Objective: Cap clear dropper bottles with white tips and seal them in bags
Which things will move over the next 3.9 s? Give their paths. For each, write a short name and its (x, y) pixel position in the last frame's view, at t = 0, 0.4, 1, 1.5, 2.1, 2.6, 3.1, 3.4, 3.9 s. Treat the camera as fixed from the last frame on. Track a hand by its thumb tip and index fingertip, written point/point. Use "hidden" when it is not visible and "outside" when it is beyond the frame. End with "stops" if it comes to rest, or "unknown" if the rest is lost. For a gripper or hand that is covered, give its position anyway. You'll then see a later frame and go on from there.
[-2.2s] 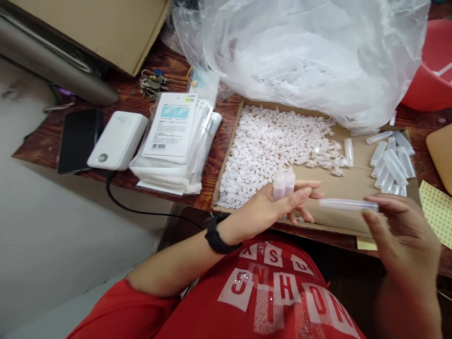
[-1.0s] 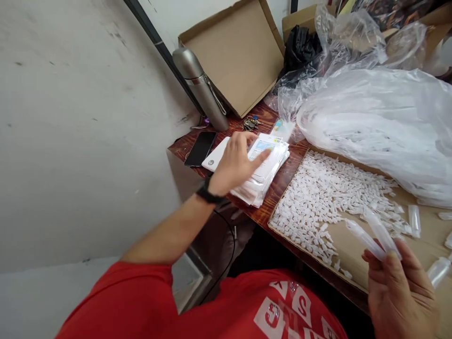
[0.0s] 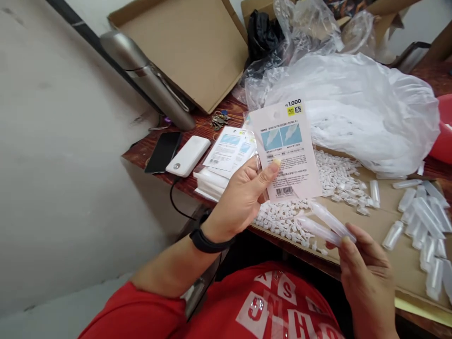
bunch of clear dropper bottles: (326, 226) (350, 225) hidden hidden hidden hidden hidden hidden hidden
clear bag with printed card: (286, 151) (318, 171) (333, 204) (335, 207) (335, 210) (328, 200) (337, 208) (335, 208) (334, 210)
left hand: (285, 160)/(291, 153) (319, 184)/(321, 173) (338, 210)/(345, 205) (342, 213)/(348, 204) (342, 216)/(347, 208) (332, 207)/(331, 196) (339, 229)/(334, 207) (335, 228)/(316, 190) (341, 231)/(316, 190)
right hand: (339, 240)/(343, 228) (349, 240)/(359, 235) (330, 255)/(359, 224) (341, 236)/(337, 210) (342, 231)/(337, 217) (344, 247)/(354, 213) (348, 250)/(346, 234) (351, 254)/(351, 239) (338, 250)/(337, 228)

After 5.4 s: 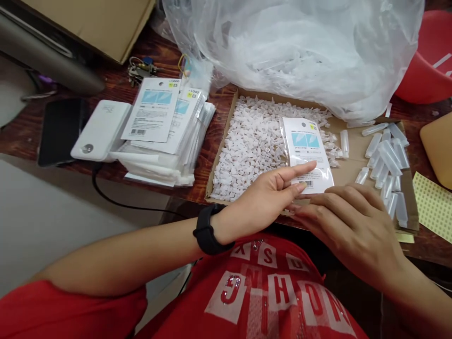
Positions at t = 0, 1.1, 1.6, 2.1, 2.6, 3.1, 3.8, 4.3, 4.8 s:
clear bag with printed card: (307, 156) (293, 154) (303, 162) (305, 192) (300, 195) (296, 195) stops
left hand: (311, 188)/(318, 164) (288, 172)/(290, 169) (305, 181)/(303, 163) (301, 212)/(305, 189) (292, 224)/(302, 198) (287, 227)/(305, 201) stops
right hand: (301, 214)/(301, 214) outside (358, 182)/(350, 170) (339, 229)/(327, 224) (321, 233)/(317, 231) (294, 224)/(296, 226) (292, 220)/(295, 225) (296, 223)/(296, 212) (290, 223)/(288, 223)

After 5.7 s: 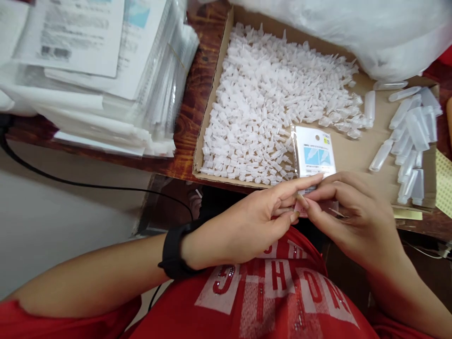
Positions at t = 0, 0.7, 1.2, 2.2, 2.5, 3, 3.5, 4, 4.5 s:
clear bag with printed card: (315, 168) (335, 182) (347, 200) (355, 219) (381, 276) (365, 233) (362, 248) (347, 240) (341, 274)
left hand: (308, 216)/(322, 178) (336, 227)/(320, 183) (341, 239)/(324, 195) (290, 228)/(296, 183) (407, 292)/(427, 250) (411, 242)/(374, 241) (423, 231)/(418, 237) (375, 242)/(360, 243) (359, 268)/(338, 284)
right hand: (305, 200)/(306, 205) (383, 237)/(375, 219) (385, 234)/(382, 224) (396, 266)/(402, 279) outside/(417, 311) (411, 243)/(401, 221) (393, 258)/(377, 261) (412, 236)/(376, 226) (379, 266)/(376, 265)

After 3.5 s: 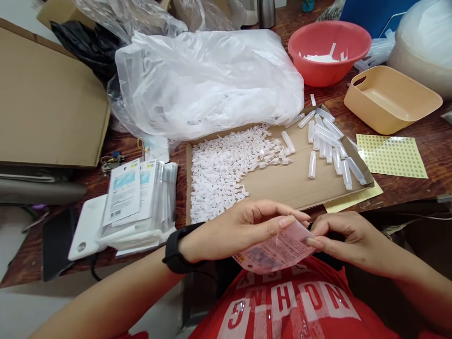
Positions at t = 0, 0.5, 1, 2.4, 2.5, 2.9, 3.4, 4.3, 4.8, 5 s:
clear bag with printed card: (277, 247) (281, 245) (281, 272) (279, 263) (274, 256) (280, 173) (279, 197) hidden hidden hidden
clear dropper bottle: (288, 141) (288, 141) (288, 141) (288, 141) (288, 141) (288, 141) (288, 141) (288, 141) (288, 141) (280, 145)
left hand: (294, 221)/(309, 223) (285, 239)/(296, 242) (287, 262)/(288, 281) (283, 247)/(284, 267) (275, 229)/(283, 228) (287, 221)/(297, 225) (301, 250)/(295, 255) (300, 274)/(307, 273) (237, 218)/(247, 224) (230, 183)/(236, 188)
right hand: (309, 244)/(312, 250) (317, 222)/(310, 223) (296, 255)/(308, 255) (288, 245)/(296, 242) (289, 236)/(305, 242) (313, 175)/(319, 190) (316, 194)/(320, 209) unknown

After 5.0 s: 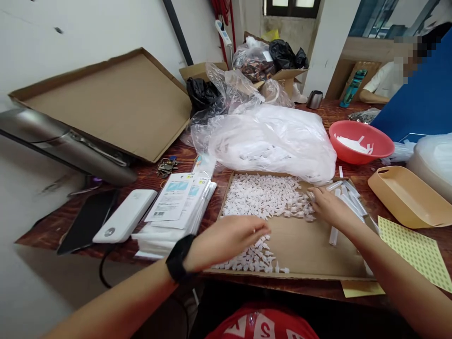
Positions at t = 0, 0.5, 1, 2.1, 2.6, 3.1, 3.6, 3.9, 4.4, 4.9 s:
clear dropper bottle: (310, 201) (295, 208) (283, 252) (283, 252) (283, 252) (283, 252) (283, 252) (283, 252) (283, 252) hidden
clear dropper bottle: hidden hidden hidden (261, 224) (254, 232) (272, 241) (275, 254) (273, 256) (277, 246) (296, 248)
white dropper tip: hidden hidden hidden hidden hidden (289, 231) (289, 236) (289, 239) (288, 244) (304, 251)
left hand: (269, 226)/(267, 230) (294, 215)/(292, 200) (259, 158)/(259, 154) (268, 231)/(264, 230) (265, 237)/(271, 235) (275, 246)/(280, 235) (275, 257)/(282, 249) (276, 260)/(282, 255) (278, 254)/(282, 254) (290, 253)/(288, 252)
right hand: (315, 200)/(308, 193) (302, 220)/(297, 202) (315, 220)/(310, 217) (275, 240)/(271, 244) (292, 223)/(289, 220) (291, 228)/(289, 225) (290, 250)/(289, 247) (286, 255)/(282, 247) (300, 232)/(291, 226) (308, 235)/(301, 230)

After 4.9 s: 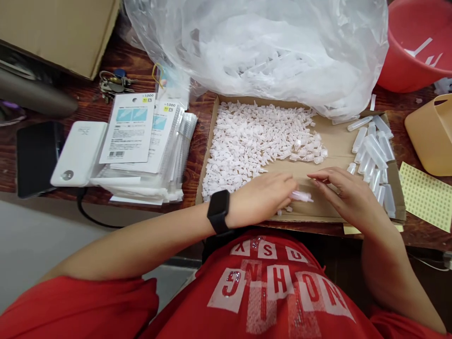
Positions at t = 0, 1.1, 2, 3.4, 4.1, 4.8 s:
clear dropper bottle: hidden (270, 161) (295, 204) (291, 200) (278, 211) (286, 226)
clear dropper bottle: (300, 196) (253, 158) (277, 209) (275, 201) (285, 239) (285, 254)
white dropper tip: (310, 200) hidden hidden (285, 192) (296, 246) (293, 261)
white dropper tip: hidden hidden (319, 196) (302, 198) (294, 206) hidden
small clear cap: hidden hidden hidden hidden (305, 199) (299, 225)
left hand: (293, 200)/(290, 199) (277, 150)/(285, 155) (300, 211)/(304, 205) (296, 205)/(294, 213) (302, 220)/(281, 231) (287, 236)/(278, 235)
right hand: (318, 184)/(309, 178) (300, 201)/(293, 195) (324, 195)/(335, 189) (309, 198)/(304, 192) (308, 202)/(302, 193) (290, 233)/(292, 223)

